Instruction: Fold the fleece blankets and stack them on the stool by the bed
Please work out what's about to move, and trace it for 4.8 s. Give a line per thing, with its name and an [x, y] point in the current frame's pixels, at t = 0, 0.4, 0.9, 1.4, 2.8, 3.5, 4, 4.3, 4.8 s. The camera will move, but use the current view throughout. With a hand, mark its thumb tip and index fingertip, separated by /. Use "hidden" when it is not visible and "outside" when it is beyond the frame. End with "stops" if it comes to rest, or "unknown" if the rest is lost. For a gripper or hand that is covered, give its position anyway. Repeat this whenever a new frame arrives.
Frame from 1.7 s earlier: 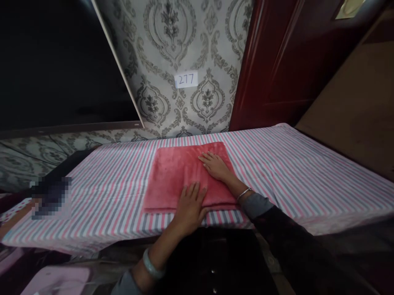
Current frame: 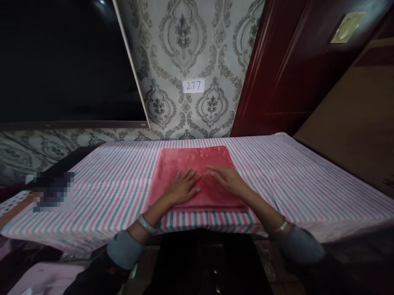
left hand: [201, 190]/[201, 177] [201, 206]/[201, 188] [192, 209]/[196, 197] [185, 187]/[178, 174] [184, 157]/[179, 152] [179, 154]/[174, 151] [181, 152]/[180, 145] [194, 161]/[196, 155] [183, 157]/[178, 152]
right hand: [210, 172]/[204, 166] [189, 169]/[185, 161] [190, 170]/[186, 162] [175, 166]/[171, 159] [207, 153]/[208, 153] [208, 153]/[209, 151] [207, 151]/[208, 145] [199, 159]/[196, 154] [204, 157]/[204, 152]

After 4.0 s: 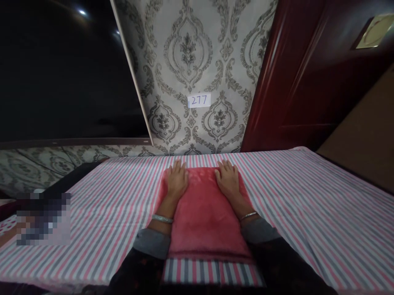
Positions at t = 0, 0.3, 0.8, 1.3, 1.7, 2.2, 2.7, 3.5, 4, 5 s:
left hand: [186, 172]/[185, 163] [201, 182]/[203, 174] [188, 177]/[183, 169] [190, 185]/[185, 173] [208, 203]/[205, 189] [186, 210]/[181, 193] [177, 215]/[175, 202] [214, 252]/[212, 228] [184, 218]/[181, 198] [186, 220]/[185, 206]
right hand: [216, 170]/[217, 163] [207, 179]/[203, 173] [212, 177]/[213, 171] [220, 183]/[218, 172] [213, 200]/[210, 187] [214, 201]/[212, 187] [240, 218]/[233, 205] [231, 224]/[226, 206] [230, 230]/[224, 208] [237, 258]/[228, 241]

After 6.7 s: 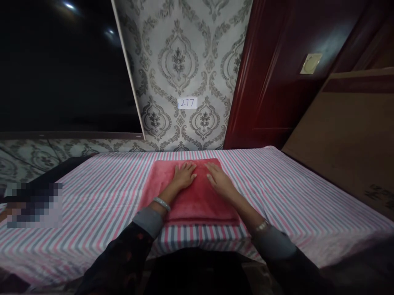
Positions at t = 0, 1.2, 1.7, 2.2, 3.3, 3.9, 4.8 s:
left hand: [196, 174]/[196, 166] [180, 219]/[185, 208] [174, 187]/[172, 176] [164, 208]/[165, 193] [175, 170]/[173, 164] [175, 168]/[173, 163] [198, 168]/[198, 163]
right hand: [209, 173]/[204, 164] [198, 175]/[195, 169] [173, 171]/[169, 166] [175, 174]/[171, 169] [181, 178]/[181, 171] [201, 204]/[195, 195] [204, 172]/[203, 165]

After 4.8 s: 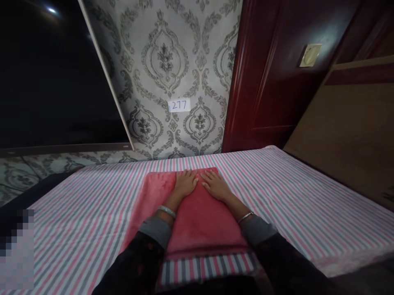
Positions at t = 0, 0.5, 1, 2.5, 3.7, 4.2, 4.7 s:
left hand: [196, 179]/[196, 172] [197, 178]/[196, 171] [193, 184]/[193, 174] [194, 253]/[194, 226] [158, 236]/[157, 217] [147, 257]/[148, 229] [130, 256]/[143, 230]
right hand: [203, 183]/[201, 175] [219, 205]/[214, 193] [203, 206]/[199, 190] [200, 240]/[195, 222] [222, 244]/[217, 223] [232, 247]/[224, 225] [241, 244]/[227, 220]

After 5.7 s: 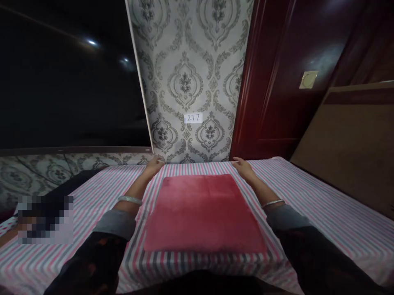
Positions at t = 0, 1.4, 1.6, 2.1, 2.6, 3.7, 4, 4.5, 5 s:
left hand: [166, 161]/[164, 159] [179, 192]/[177, 183] [171, 201]/[171, 190] [203, 208]/[200, 195] [198, 215]/[196, 201] [204, 242]/[202, 222] [200, 245]/[201, 224] [182, 265]/[194, 245] [187, 182]/[184, 171]
right hand: [231, 160]/[230, 157] [216, 196]/[214, 186] [226, 215]/[221, 204] [210, 203]/[207, 192] [212, 212]/[209, 199] [212, 239]/[206, 222] [213, 240]/[206, 222] [227, 263]/[215, 242] [210, 183]/[210, 171]

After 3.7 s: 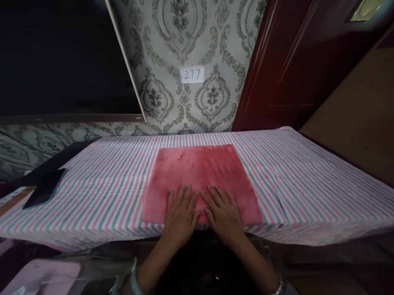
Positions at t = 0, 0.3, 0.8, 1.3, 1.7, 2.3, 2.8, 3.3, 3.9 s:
left hand: [199, 210]/[198, 192] [195, 213]/[197, 195] [177, 229]/[188, 213] [181, 155]/[179, 143] [185, 160]/[182, 151] [187, 161]/[187, 153] [175, 170]/[173, 160] [188, 171]/[185, 159] [169, 191]/[171, 178]
right hand: [206, 208]/[201, 192] [208, 209]/[201, 193] [220, 227]/[210, 211] [208, 155]/[208, 142] [193, 161]/[192, 152] [193, 161]/[192, 152] [196, 177]/[194, 166] [218, 156]/[219, 145] [217, 163]/[219, 153]

